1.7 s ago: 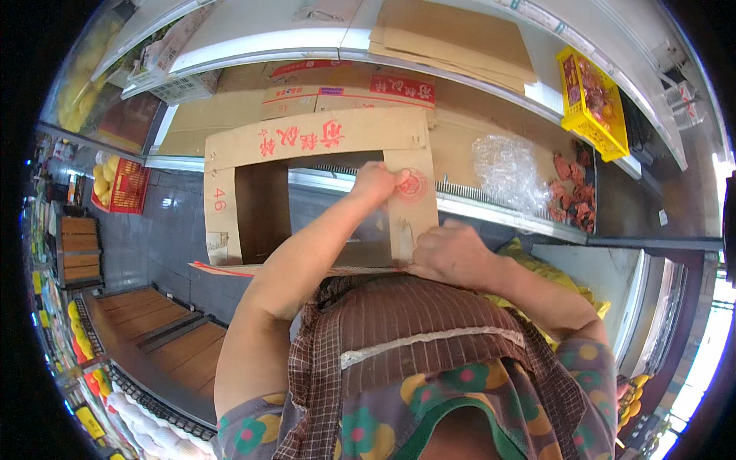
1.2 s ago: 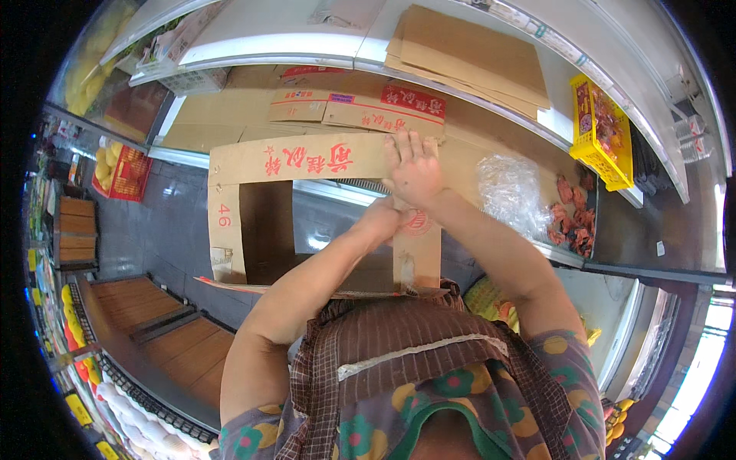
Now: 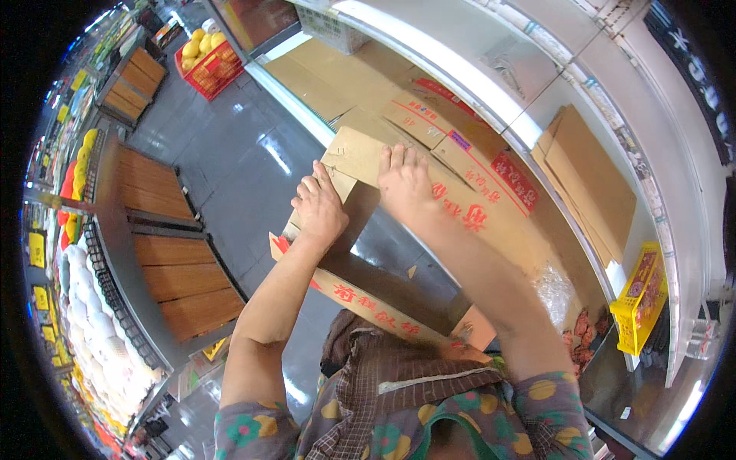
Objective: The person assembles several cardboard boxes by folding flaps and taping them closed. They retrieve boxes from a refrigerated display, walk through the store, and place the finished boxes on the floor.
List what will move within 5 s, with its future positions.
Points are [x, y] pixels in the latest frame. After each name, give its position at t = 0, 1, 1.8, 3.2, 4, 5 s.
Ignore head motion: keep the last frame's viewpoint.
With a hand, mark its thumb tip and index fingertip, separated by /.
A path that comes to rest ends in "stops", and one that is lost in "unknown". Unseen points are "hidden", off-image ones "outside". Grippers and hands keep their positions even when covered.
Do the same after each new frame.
banana-print cardboard box: [385, 247] [431, 263] [412, 286] [393, 259] [428, 214] [449, 193]
left hand: [338, 213]/[314, 166] [291, 238]/[325, 199] [323, 295]/[351, 289] [317, 247]/[323, 252] [442, 111]/[430, 101] [536, 199]/[530, 188]
right hand: [393, 174]/[390, 147] [553, 309]/[568, 283] [458, 380]/[459, 372] [446, 211]/[454, 222] [516, 218]/[505, 223] [566, 213]/[584, 196]

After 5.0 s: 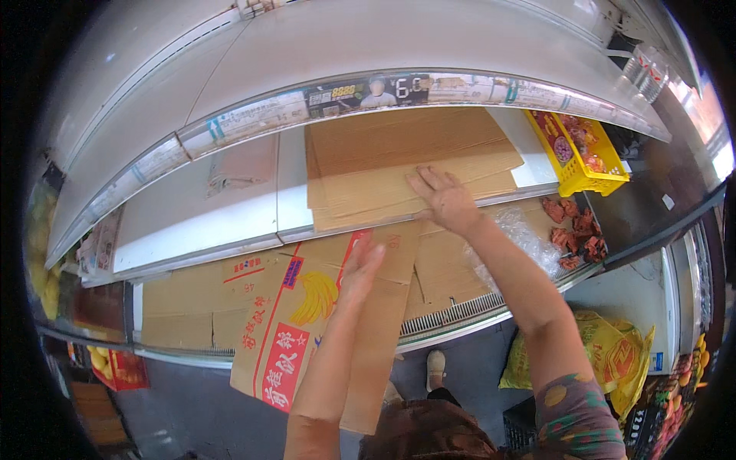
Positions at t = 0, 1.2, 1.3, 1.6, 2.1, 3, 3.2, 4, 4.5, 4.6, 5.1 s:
banana-print cardboard box: [328, 316] [338, 312] [338, 312] [338, 312] [339, 301] [332, 286] [329, 293] [329, 286] [354, 284] [351, 282] [337, 311]
stack of plain brown cardboard sheets: [408, 163] [466, 345] [466, 347] [469, 355] [486, 360] [439, 334] [443, 339] [465, 327] [381, 309] [376, 308] hidden
left hand: [379, 247]/[368, 234] [398, 337]/[422, 335] [398, 338]/[422, 336] [409, 319]/[421, 327] [390, 345]/[372, 308] [358, 327]/[360, 287] [345, 321]/[347, 275] [359, 334]/[363, 317] [380, 328]/[389, 319] [381, 331]/[388, 321] [288, 231]/[280, 204]
right hand: [422, 211]/[414, 177] [516, 335]/[518, 317] [515, 339]/[516, 327] [514, 354]/[513, 350] [527, 358]/[522, 358] [500, 343]/[489, 342] [487, 339]/[479, 338] [505, 314]/[499, 316] [399, 266]/[400, 267] [392, 268]/[398, 265] [446, 293]/[442, 291]

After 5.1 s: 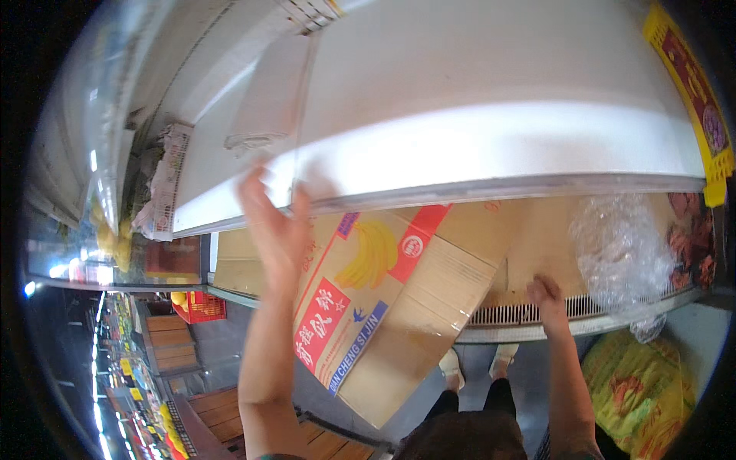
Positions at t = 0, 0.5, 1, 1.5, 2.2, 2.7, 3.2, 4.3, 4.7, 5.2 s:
stack of white paper sheets: [270, 94] [270, 82] [261, 79] [268, 83] [292, 306] [272, 334] [343, 307] [332, 329] [326, 331] [364, 323]
left hand: [304, 202]/[280, 172] [250, 143]/[251, 117] [271, 106]/[255, 111] [251, 114]/[254, 109] [364, 361]/[367, 357] [292, 391]/[300, 384] [302, 372]/[322, 365] [312, 386]/[306, 383] [315, 384]/[302, 385] [308, 391]/[311, 370]
right hand: [534, 284]/[531, 280] [524, 318]/[520, 312] [489, 344]/[484, 341] [454, 338]/[453, 329] [287, 284]/[319, 254] [312, 370]/[305, 356] [441, 324]/[445, 311] [324, 352]/[324, 339] [314, 349]/[322, 344] [475, 316]/[482, 315]

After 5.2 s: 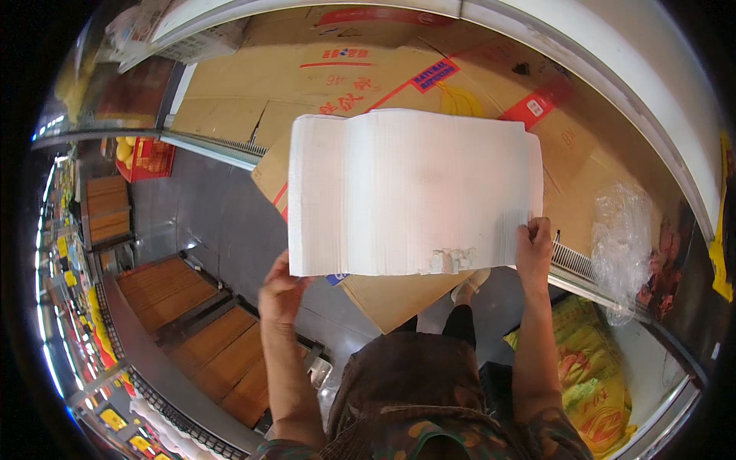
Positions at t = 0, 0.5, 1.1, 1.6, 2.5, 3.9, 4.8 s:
banana-print cardboard box: [466, 103] [466, 103] [472, 155] [482, 126] [446, 126] [459, 150] [440, 183]
stack of white paper sheets: [414, 193] [444, 213] [592, 283] [512, 306] [537, 224] hidden hidden
left hand: [295, 278]/[300, 247] [363, 302]/[361, 295] [461, 295]/[476, 270] [464, 280]/[472, 268] [443, 288]/[458, 277] [455, 290]/[488, 263] [397, 273]/[379, 231]
right hand: [526, 229]/[531, 230] [509, 299]/[468, 294] [601, 335]/[589, 321] [561, 335]/[547, 312] [580, 206]/[558, 196] [413, 276]/[425, 248] [392, 289]/[384, 273]

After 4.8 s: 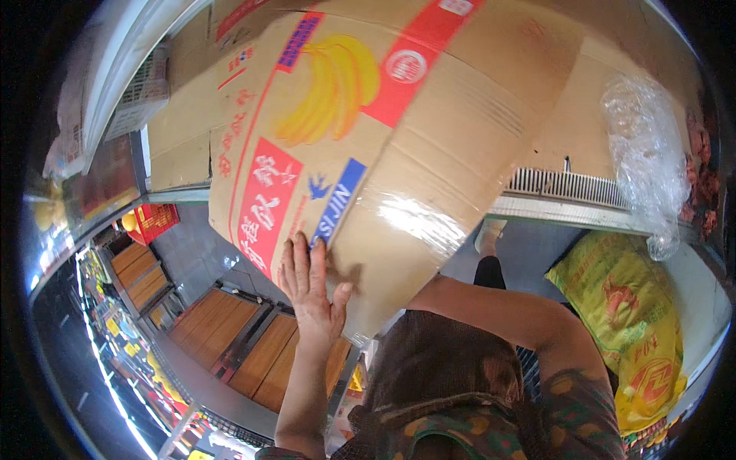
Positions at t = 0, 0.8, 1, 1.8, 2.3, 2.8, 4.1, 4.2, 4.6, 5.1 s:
banana-print cardboard box: [374, 155] [369, 142] [373, 136] [321, 15] [312, 14] [314, 19] [351, 68] [358, 70] [354, 63] [350, 64]
left hand: [351, 281]/[316, 241] [316, 261]/[274, 267] [305, 268]/[306, 260] [284, 58]/[259, 44] [292, 51]/[258, 37] [315, 40]/[273, 31] [220, 149]/[229, 147] [206, 101]/[202, 115] [233, 106]/[259, 106] [207, 80]/[233, 83]
right hand: [367, 289]/[353, 273] [460, 107]/[489, 71] [529, 82]/[532, 84] [435, 45]/[430, 43] [428, 32]/[423, 37] outside [428, 35]/[424, 7] [449, 17]/outside outside [605, 5]/[603, 15]

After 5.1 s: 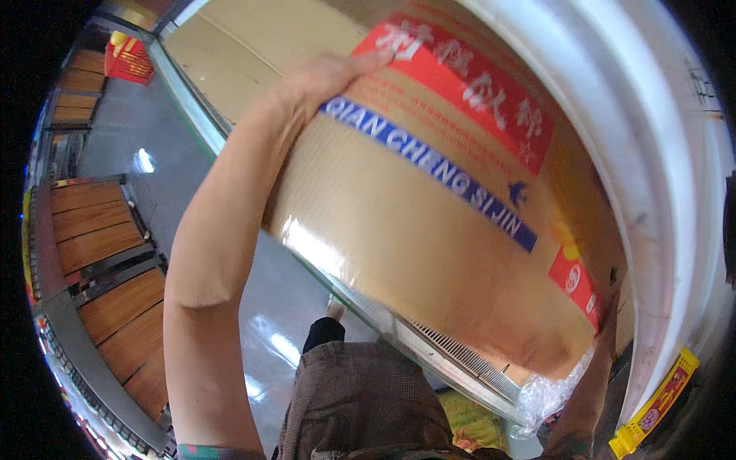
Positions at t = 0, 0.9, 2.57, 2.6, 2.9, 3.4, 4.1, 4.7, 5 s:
banana-print cardboard box: [460, 190] [87, 317] hidden hidden hidden hidden hidden hidden hidden
left hand: [385, 58]/[383, 85] [82, 392]/[90, 386] unknown
right hand: [612, 293]/[602, 290] [213, 77]/[255, 100] unknown

